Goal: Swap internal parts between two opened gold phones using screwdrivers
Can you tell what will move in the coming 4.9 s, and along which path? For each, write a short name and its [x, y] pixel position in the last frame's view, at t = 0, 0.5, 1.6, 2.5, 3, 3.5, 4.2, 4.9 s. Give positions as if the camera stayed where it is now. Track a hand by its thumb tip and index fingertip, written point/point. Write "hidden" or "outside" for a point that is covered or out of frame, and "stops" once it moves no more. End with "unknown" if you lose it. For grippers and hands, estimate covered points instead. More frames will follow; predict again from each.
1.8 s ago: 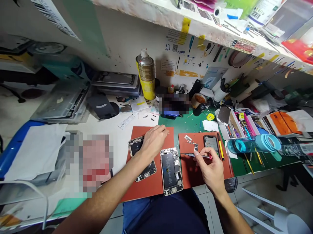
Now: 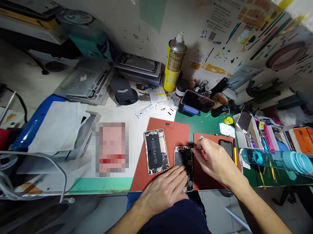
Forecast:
silver and red precision screwdriver: [198, 149] [201, 147] [203, 150] [212, 156] [214, 160] [217, 160] [219, 157] [205, 151]
left hand: [189, 195]/[189, 178] [187, 191]/[188, 177] [188, 189]/[188, 176] [190, 150]/[191, 153] [185, 125]/[183, 130] [185, 124]/[182, 131] [184, 137]/[181, 137] [188, 183]/[189, 174]
right hand: [198, 148]/[199, 153] [200, 148]/[200, 152] [201, 150]/[202, 153] [216, 152]/[219, 156] [218, 157]/[219, 161] [220, 157]/[222, 161] [217, 154]/[220, 158] [200, 150]/[202, 152]

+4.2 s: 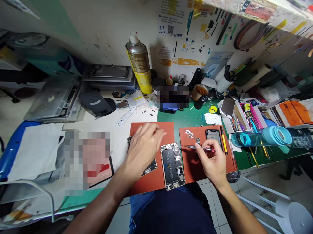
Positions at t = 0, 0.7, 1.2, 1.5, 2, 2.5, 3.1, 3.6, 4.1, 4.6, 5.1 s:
silver and red precision screwdriver: [200, 148] [185, 145] [182, 145] [180, 145] [177, 143] [177, 143] [178, 143] [182, 142] [187, 149] [190, 153] [197, 152]
left hand: [164, 135]/[164, 136] [177, 179]/[176, 170] [176, 179]/[175, 169] [177, 179]/[175, 170] [176, 179]/[175, 169] [177, 179]/[175, 170] [176, 178]/[176, 170] [175, 179]/[177, 170] [166, 154]/[170, 154] [163, 127]/[165, 131] [161, 125]/[164, 130]
right hand: [196, 145]/[202, 149] [181, 145]/[182, 147] [178, 145]/[180, 149] [177, 144]/[178, 149] [175, 144]/[176, 147] [175, 144]/[174, 146] [175, 143]/[175, 146] [182, 142]/[185, 142] [187, 145]/[194, 147] [193, 149]/[199, 151] [197, 148]/[202, 151]

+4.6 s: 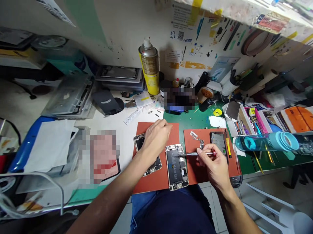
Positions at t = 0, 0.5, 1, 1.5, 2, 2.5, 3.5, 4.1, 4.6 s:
silver and red precision screwdriver: [196, 154] [202, 153] [204, 153] [205, 151] [193, 150] hidden hidden [192, 153] [192, 153]
small silver metal bracket: hidden hidden hidden hidden hidden hidden [179, 145] [175, 126] [175, 126]
left hand: [169, 127]/[170, 131] [167, 126]/[169, 130] [166, 124]/[167, 129] [171, 133]/[170, 134] [175, 173]/[180, 167] [175, 176]/[180, 171] [177, 176]/[180, 170] [176, 175]/[179, 169] [172, 177]/[179, 171]
right hand: [199, 150]/[204, 153] [202, 149]/[207, 153] [205, 149]/[209, 153] [205, 149]/[209, 152] [193, 158]/[189, 158] [183, 144]/[179, 145] [182, 144]/[178, 148] [181, 125]/[176, 127] [186, 163]/[184, 162]

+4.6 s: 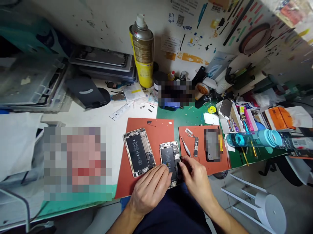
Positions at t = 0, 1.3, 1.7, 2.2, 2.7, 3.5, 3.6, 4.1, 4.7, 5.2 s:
opened gold phone with logic board: [171, 164] [165, 210] [165, 209] [166, 208] [167, 208] [161, 205] [162, 204] [164, 204] [163, 202] [162, 199]
left hand: [167, 176]/[174, 171] [152, 193]/[159, 170] [156, 193]/[160, 170] [157, 193]/[160, 169] [159, 192]/[161, 169] [151, 186]/[170, 178] [153, 185]/[170, 177] [153, 184]/[166, 172] [151, 184]/[167, 174] [151, 181]/[167, 172]
right hand: [182, 162]/[179, 160] [176, 177]/[168, 175] [174, 177]/[166, 174] [174, 178]/[166, 172] [175, 179]/[165, 172] [181, 171]/[172, 172] [180, 171]/[171, 172] [178, 171]/[169, 169] [179, 167]/[171, 168] [177, 172]/[171, 172]

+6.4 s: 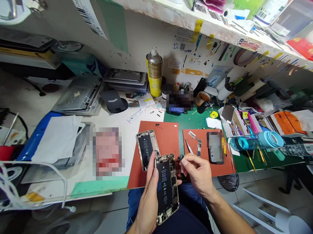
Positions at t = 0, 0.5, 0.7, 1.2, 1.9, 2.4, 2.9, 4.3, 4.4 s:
opened gold phone with logic board: [167, 188] [164, 177] [164, 178] [163, 179] [162, 177] [154, 181] [152, 180] [166, 185] [167, 185]
small black phone camera module: [180, 158] [176, 165] [176, 165] [174, 165] [172, 162] [175, 130] stops
left hand: [157, 167]/[157, 157] [173, 168]/[173, 164] [174, 167]/[177, 169] [170, 165]/[173, 171] [169, 162]/[172, 169] [150, 163]/[152, 155] [144, 163]/[138, 152] [162, 168]/[155, 157] [162, 168]/[155, 157]
right hand: [182, 161]/[180, 166] [179, 168]/[175, 171] [177, 169]/[174, 171] [175, 168]/[173, 171] [175, 161]/[173, 164] [178, 132]/[175, 135] [174, 140]/[176, 145] [179, 192]/[168, 195] [179, 192]/[167, 195]

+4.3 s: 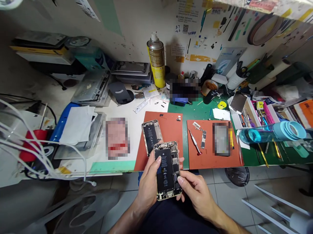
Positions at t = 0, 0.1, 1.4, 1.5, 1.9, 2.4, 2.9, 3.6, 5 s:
opened gold phone with logic board: [168, 170] [168, 170] [168, 165] [168, 165] [168, 164] [177, 154] [176, 144] stops
left hand: [162, 154]/[158, 145] [163, 154]/[158, 145] [165, 153]/[162, 143] [166, 152]/[162, 143] [166, 151]/[164, 142] [164, 153]/[162, 142] [158, 156]/[153, 147] [169, 161]/[176, 157] [180, 158]/[182, 146]
right hand: [179, 177]/[168, 179] [179, 177]/[168, 179] [180, 173]/[169, 172] [179, 173]/[169, 171] [177, 173]/[169, 170] [185, 164]/[179, 159] [181, 151]/[181, 151] [198, 146]/[197, 148] [192, 139]/[191, 135]

